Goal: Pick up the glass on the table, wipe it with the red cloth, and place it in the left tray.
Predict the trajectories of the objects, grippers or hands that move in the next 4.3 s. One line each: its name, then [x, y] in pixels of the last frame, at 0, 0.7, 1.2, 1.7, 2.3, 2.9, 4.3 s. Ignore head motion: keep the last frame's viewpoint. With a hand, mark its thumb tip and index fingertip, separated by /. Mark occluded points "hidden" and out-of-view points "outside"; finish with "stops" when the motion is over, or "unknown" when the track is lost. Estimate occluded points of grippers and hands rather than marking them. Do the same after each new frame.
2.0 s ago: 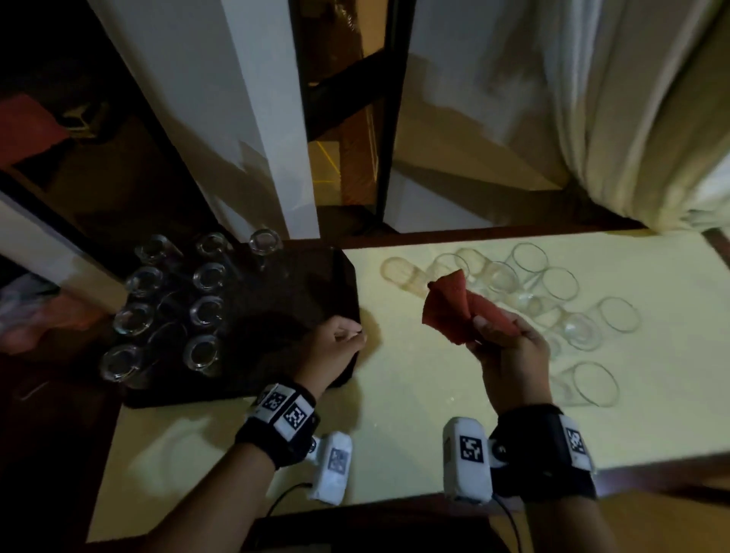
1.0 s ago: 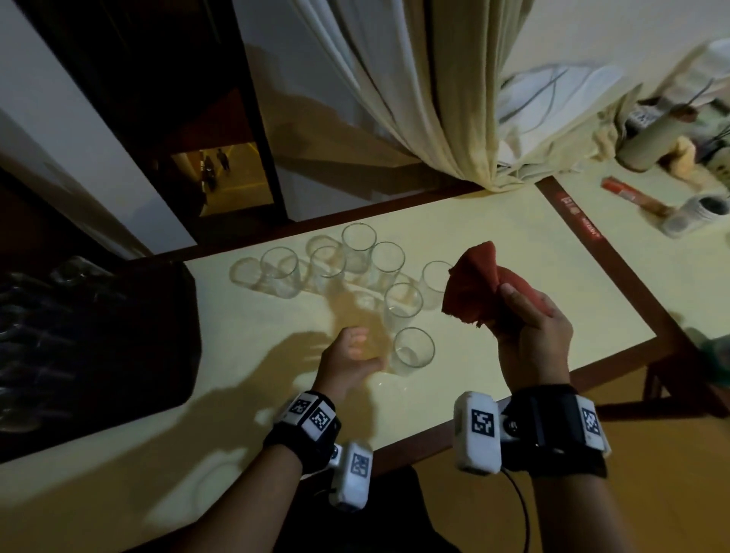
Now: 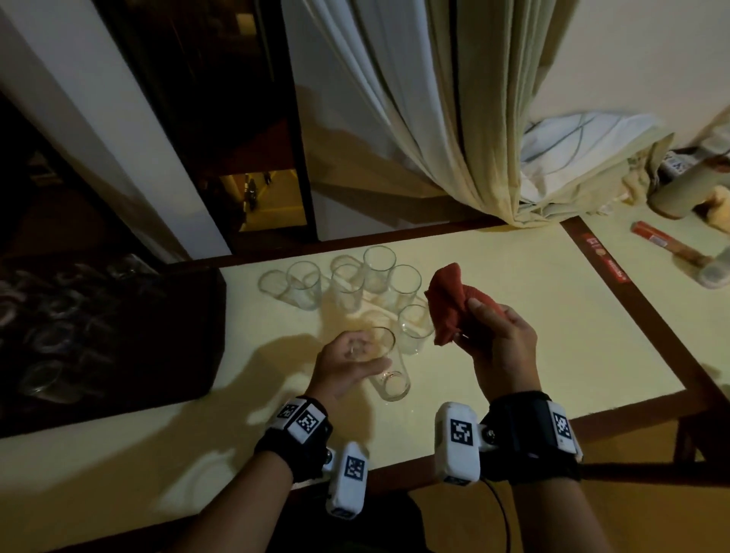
red cloth: [452, 303] [288, 316] [293, 326] [281, 328] [302, 325] [294, 323] [300, 322]
clear drinking glass: [383, 364] [260, 345] [242, 342] [249, 336] [276, 318] [269, 321] [287, 324]
left hand: [389, 365]/[372, 339] [243, 307]/[263, 303] [233, 303]/[248, 297] [244, 299]/[254, 290] [263, 284]/[281, 276] [258, 289]/[270, 289] [266, 295]/[259, 278]
right hand: [468, 305]/[477, 307] [284, 328]/[288, 296] [291, 318]/[277, 295] [289, 294]/[255, 312] [307, 293]/[275, 292] [283, 295]/[282, 267] [297, 295]/[297, 254]

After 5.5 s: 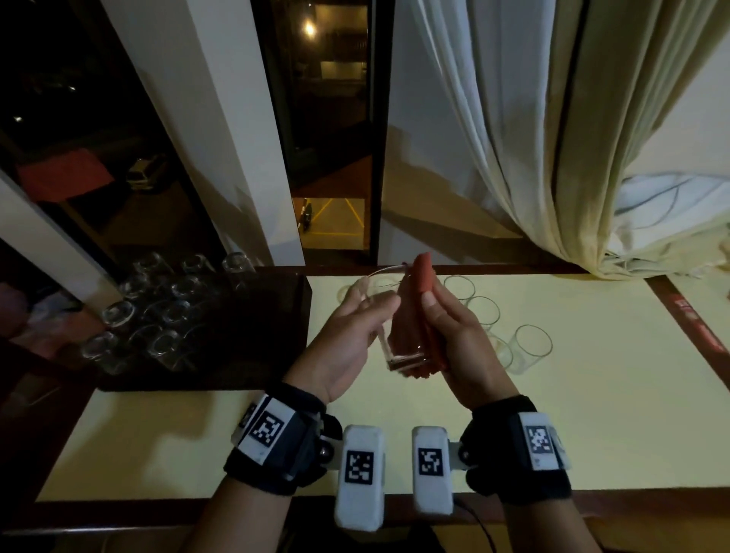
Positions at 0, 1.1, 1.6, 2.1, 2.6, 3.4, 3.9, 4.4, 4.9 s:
red cloth: [420, 316] [420, 322] [419, 319] [410, 318] [425, 324] [443, 288] [446, 290] [438, 284] [436, 276]
clear drinking glass: [398, 318] [396, 324] [397, 314] [394, 312] [394, 287] [406, 283] [415, 296] [404, 279] [408, 306]
left hand: [402, 295]/[374, 275] [412, 297]/[381, 279] [394, 276]/[407, 286] [378, 281]/[401, 291] [394, 272]/[400, 271] [424, 309]/[403, 255] [433, 319]/[412, 265] [414, 293]/[386, 249] [436, 315]/[409, 285]
right hand: [423, 293]/[412, 266] [418, 292]/[409, 269] [424, 288]/[397, 274] [420, 285]/[398, 272] [447, 282]/[406, 281] [463, 249]/[432, 240] [467, 254]/[428, 254] [452, 246]/[422, 247] [417, 272]/[418, 239]

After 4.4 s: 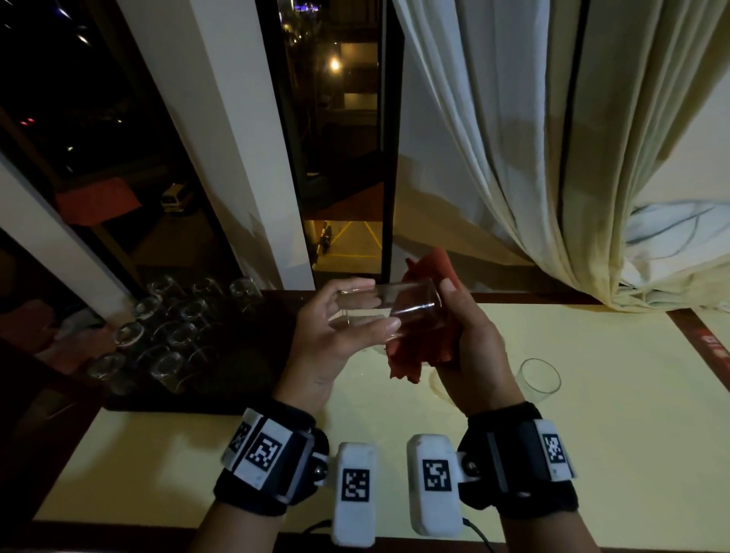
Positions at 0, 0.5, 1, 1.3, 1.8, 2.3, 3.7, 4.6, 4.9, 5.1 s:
red cloth: [424, 317] [421, 309] [409, 316] [414, 333] [440, 325] [411, 336] [384, 325] [383, 319] [393, 317] [386, 317]
clear drinking glass: [389, 311] [393, 339] [366, 310] [370, 346] [363, 330] [360, 331] [370, 319] [370, 312] [379, 313] [375, 316]
left hand: [394, 328]/[373, 281] [422, 349]/[398, 316] [386, 309]/[384, 292] [378, 361]/[382, 313] [364, 339]/[359, 298] [366, 335]/[362, 297] [372, 323]/[369, 312] [368, 332]/[359, 299] [378, 333]/[366, 295] [379, 339]/[363, 290]
right hand: [437, 280]/[410, 279] [400, 305]/[405, 271] [379, 346]/[386, 287] [399, 368]/[389, 299] [478, 288]/[428, 288] [424, 360]/[387, 331] [380, 348]/[377, 315] [392, 350]/[381, 314] [396, 345]/[392, 311] [392, 337]/[388, 307]

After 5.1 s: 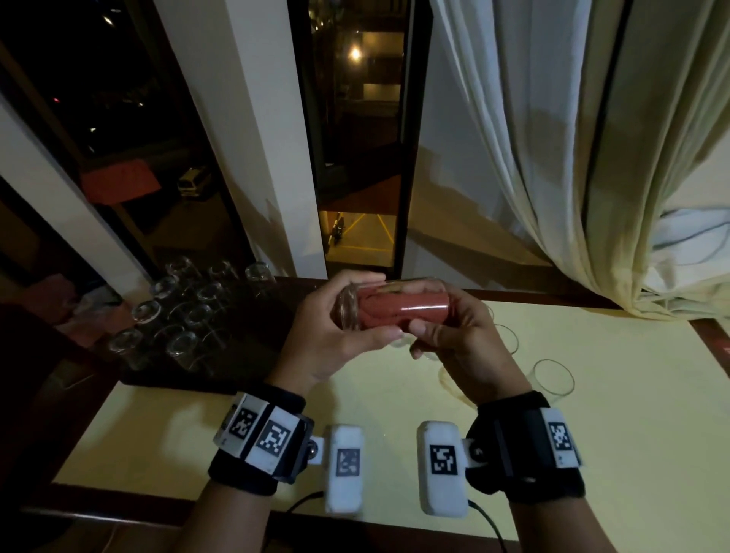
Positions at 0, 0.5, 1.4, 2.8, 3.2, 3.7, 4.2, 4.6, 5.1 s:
red cloth: [404, 308] [412, 314] [416, 300] [465, 291] [453, 287] [409, 289] [350, 274] [338, 271] [336, 287]
clear drinking glass: [394, 306] [404, 314] [411, 298] [478, 288] [459, 277] [396, 278] [323, 260] [306, 256] [304, 274]
left hand: [398, 328]/[382, 279] [405, 341]/[390, 284] [414, 324]/[403, 269] [468, 314]/[441, 272] [451, 294]/[423, 272] [403, 302]/[394, 267] [352, 300]/[341, 250] [328, 285]/[329, 255] [330, 307]/[319, 261]
right hand: [409, 328]/[406, 298] [414, 327]/[412, 303] [418, 329]/[422, 301] [473, 306]/[465, 284] [459, 311]/[452, 283] [413, 313]/[410, 286] [353, 287]/[354, 268] [339, 291]/[342, 270] [332, 308]/[337, 282]

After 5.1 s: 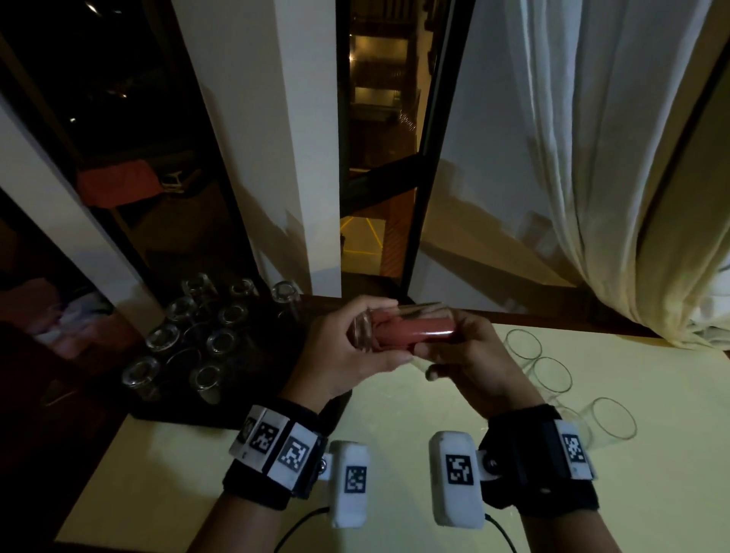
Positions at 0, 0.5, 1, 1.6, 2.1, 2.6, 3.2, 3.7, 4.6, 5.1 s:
red cloth: [413, 331] [413, 342] [426, 343] [430, 343] [409, 349] [411, 358] [436, 370] [545, 404] [537, 381] [459, 378]
clear drinking glass: [404, 327] [403, 338] [394, 339] [305, 372] [277, 346] [274, 324] [278, 322] [282, 326] stops
clear drinking glass: hidden hidden hidden hidden [440, 341] [440, 341] [440, 341] [440, 341] [457, 379] [432, 397]
left hand: [415, 357]/[397, 301] [416, 365]/[394, 316] [395, 372]/[386, 315] [312, 390]/[300, 355] [287, 369]/[273, 329] [285, 341]/[263, 305] [289, 340]/[265, 304] [425, 360]/[414, 326] [439, 362]/[427, 350] [411, 347]/[416, 350]
right hand: [411, 356]/[411, 324] [421, 373]/[405, 332] [430, 352]/[431, 332] [442, 347]/[445, 334] [420, 353]/[422, 341] [422, 361]/[426, 353] [451, 378]/[452, 367] [565, 420]/[565, 406] [562, 391]/[551, 387] [462, 402]/[471, 365]

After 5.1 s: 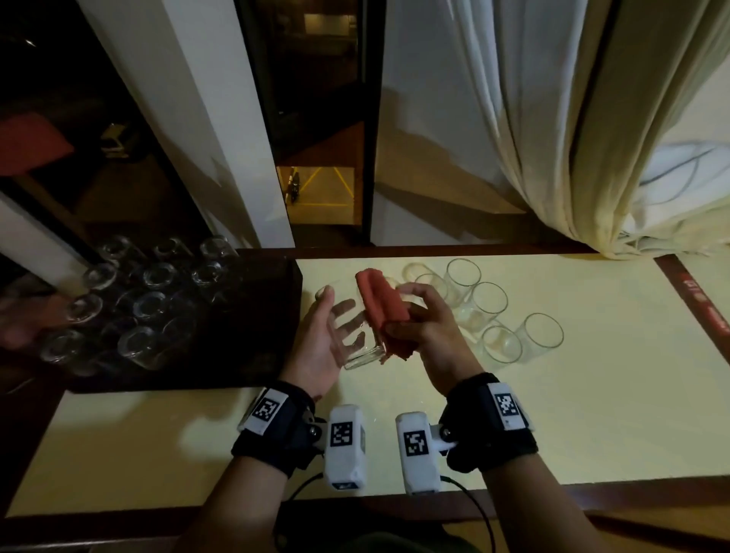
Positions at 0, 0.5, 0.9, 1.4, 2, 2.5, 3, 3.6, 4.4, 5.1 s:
red cloth: [383, 310] [384, 310] [373, 308] [386, 319] [391, 320] [406, 313] [415, 301] [421, 300] [417, 293] [403, 300]
clear drinking glass: [358, 332] [352, 333] [356, 320] [370, 324] [372, 320] [389, 308] [402, 299] [403, 300] [397, 295] [385, 303]
left hand: [332, 286]/[343, 288] [335, 285]/[341, 281] [369, 290]/[333, 278] [377, 281]/[351, 269] [379, 284]/[345, 268] [402, 274]/[374, 264] [408, 268]/[393, 268] [419, 267]/[383, 257] [413, 264]/[368, 249] [388, 273]/[357, 251]
right hand: [386, 333]/[396, 296] [391, 304]/[378, 291] [382, 289]/[370, 267] [394, 287]/[373, 282] [396, 290]/[385, 261] [414, 284]/[389, 266] [430, 275]/[399, 260] [428, 272]/[412, 248] [423, 268]/[408, 243] [410, 272]/[395, 251]

